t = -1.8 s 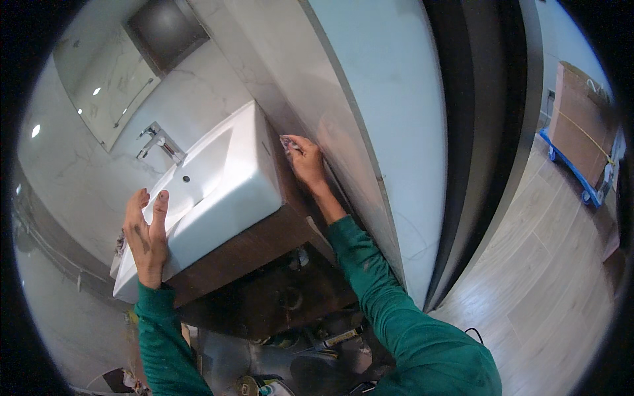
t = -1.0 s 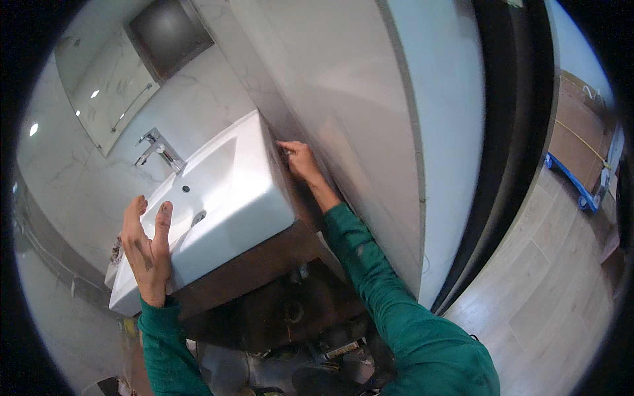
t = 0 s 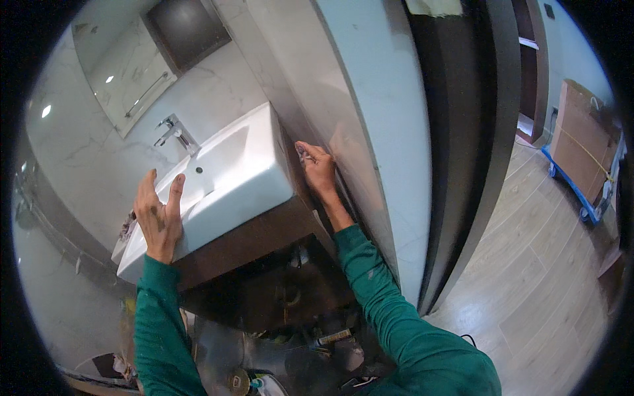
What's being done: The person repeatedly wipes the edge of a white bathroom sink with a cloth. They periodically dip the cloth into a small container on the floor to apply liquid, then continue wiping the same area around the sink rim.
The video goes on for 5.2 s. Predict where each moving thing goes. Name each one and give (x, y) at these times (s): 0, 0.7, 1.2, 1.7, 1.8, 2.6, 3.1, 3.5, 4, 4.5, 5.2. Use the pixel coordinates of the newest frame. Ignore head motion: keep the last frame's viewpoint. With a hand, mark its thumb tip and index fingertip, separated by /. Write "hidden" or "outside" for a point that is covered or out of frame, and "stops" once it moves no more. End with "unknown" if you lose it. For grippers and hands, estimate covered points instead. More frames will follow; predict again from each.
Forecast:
stained white cloth: (302, 154) (297, 152) (297, 147) (300, 152) (297, 152) (293, 144) (296, 152) (292, 146) (302, 149) (293, 139) (297, 147)
left hand: (179, 175)/(152, 171) (166, 177)/(153, 179) (166, 175)/(153, 175) (163, 176)/(153, 179) (163, 176)/(151, 179) (175, 163)/(163, 167) (176, 164)/(165, 169) stops
right hand: (304, 156)/(297, 144) (301, 154)/(291, 140) (300, 148)/(291, 135) (301, 152)/(295, 142) (298, 153)/(292, 143) (297, 143)/(288, 134) (297, 153)/(291, 143) (295, 143)/(288, 134) (299, 148)/(295, 143) (290, 135)/(287, 132) (293, 141)/(291, 137)

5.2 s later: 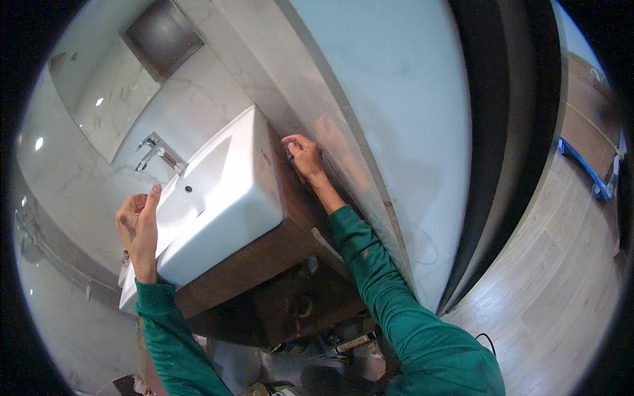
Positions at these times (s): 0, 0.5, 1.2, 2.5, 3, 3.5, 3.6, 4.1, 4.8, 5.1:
stained white cloth: (291, 149) (279, 134) (290, 152) (293, 147) (282, 140) (281, 140) (287, 149) (298, 167) (285, 151) (283, 148)
right hand: (286, 144)/(283, 140) (276, 137)/(268, 136) (287, 147)/(282, 144) (290, 141)/(288, 139) (288, 142)/(278, 131) (287, 144)/(274, 132) (292, 152)/(279, 138) (303, 167)/(289, 157) (290, 150)/(279, 139) (289, 148)/(279, 137)

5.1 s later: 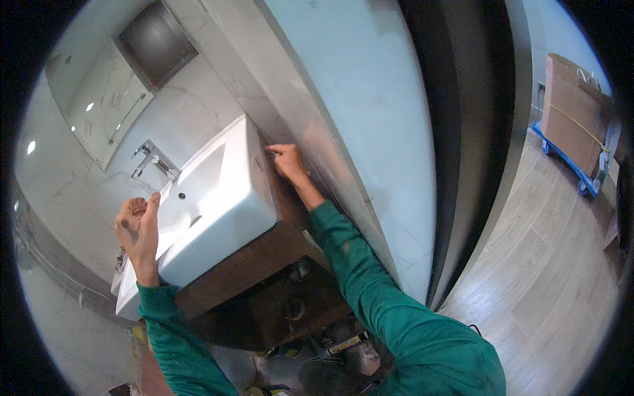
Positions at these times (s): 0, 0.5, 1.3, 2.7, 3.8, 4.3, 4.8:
stained white cloth: (272, 155) (276, 158) (277, 159) (276, 157) (289, 169) (275, 151) (272, 149)
left hand: (153, 194)/(143, 202) (150, 193)/(143, 202) (150, 192)/(141, 200) (149, 191)/(140, 200) (151, 190)/(144, 200) (157, 182)/(147, 191) (156, 183)/(146, 191)
right hand: (278, 155)/(268, 145) (276, 156)/(268, 148) (277, 160)/(269, 152) (279, 159)/(269, 149) (284, 171)/(279, 163) (279, 154)/(270, 145) (276, 153)/(267, 144)

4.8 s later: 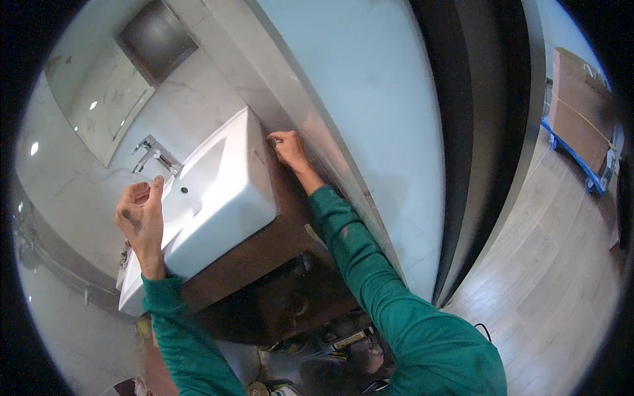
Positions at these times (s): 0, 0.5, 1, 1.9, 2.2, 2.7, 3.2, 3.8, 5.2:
stained white cloth: (274, 142) (276, 145) (278, 146) (274, 148) (295, 187) (327, 250) (340, 354) (312, 338) (389, 320)
white plastic jug with green handle: (282, 390) (282, 390) (282, 390) (282, 390) (282, 390) (282, 390) (282, 390) (282, 390) outside
left hand: (156, 178)/(146, 186) (158, 177)/(148, 187) (156, 178)/(146, 187) (157, 180)/(148, 190) (157, 177)/(147, 186) (151, 173)/(143, 186) (259, 305)/(248, 298) (289, 338)/(287, 329) (285, 395)/(280, 389)
right hand: (279, 146)/(270, 137) (280, 146)/(271, 138) (280, 146)/(270, 136) (277, 148)/(266, 139) (301, 188)/(284, 176) (328, 255)/(312, 243) (352, 295)/(332, 283) (339, 334)/(333, 317) (363, 294)/(361, 291)

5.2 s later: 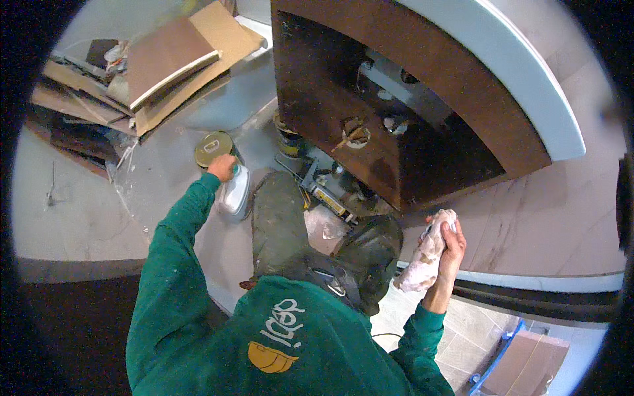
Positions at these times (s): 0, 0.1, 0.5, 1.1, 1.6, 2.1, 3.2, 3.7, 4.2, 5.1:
stained white cloth: (426, 253) (427, 254) (420, 254) (293, 208) (251, 198) (224, 201) (453, 287) (450, 275) (446, 272) (482, 211)
white plastic jug with green handle: (234, 191) (234, 190) (235, 191) (234, 192) (204, 208) (188, 201) (241, 183) (242, 183) (239, 176) (385, 257)
left hand: (230, 170)/(234, 161) (235, 168)/(229, 158) (229, 187)/(221, 185) (227, 184)/(226, 175) (241, 189)/(240, 179) (214, 187)/(218, 171) (234, 156)/(222, 161) (246, 156)/(237, 152) (241, 161)/(236, 152) outside
right hand: (446, 221)/(441, 214) (446, 222)/(441, 215) (435, 223)/(430, 216) (281, 176)/(286, 164) (248, 187)/(251, 177) (223, 187)/(227, 175) (463, 248)/(446, 237) (459, 238)/(447, 229) (456, 237)/(444, 226) (518, 190)/(516, 178)

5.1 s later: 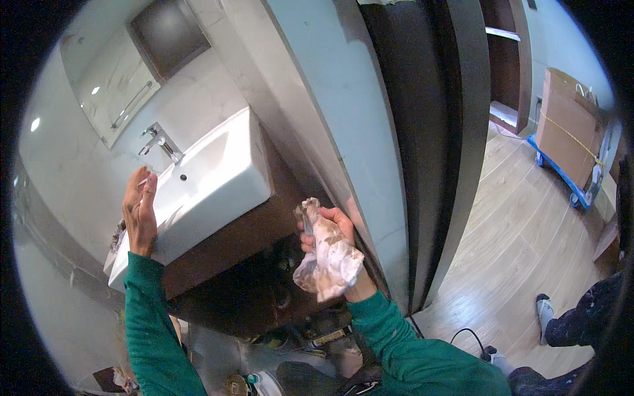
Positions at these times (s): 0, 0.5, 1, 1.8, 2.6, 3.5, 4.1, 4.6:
stained white cloth: (326, 257) (351, 313) (330, 237) (271, 147) (275, 150) (271, 138) (267, 132) (267, 129)
left hand: (151, 173)/(150, 168) (159, 176)/(160, 184) (162, 176)/(160, 188) (156, 182)/(153, 196) (155, 182)/(152, 195) (157, 183)/(148, 193) (156, 188)/(149, 195) (157, 190)/(149, 196)
right hand: (321, 207)/(307, 210) (352, 284)/(346, 280) (333, 235)/(333, 224) (275, 155)/(272, 144) (278, 152)/(275, 144) (271, 142)/(269, 136) (269, 130)/(266, 128) (266, 126)/(265, 125)

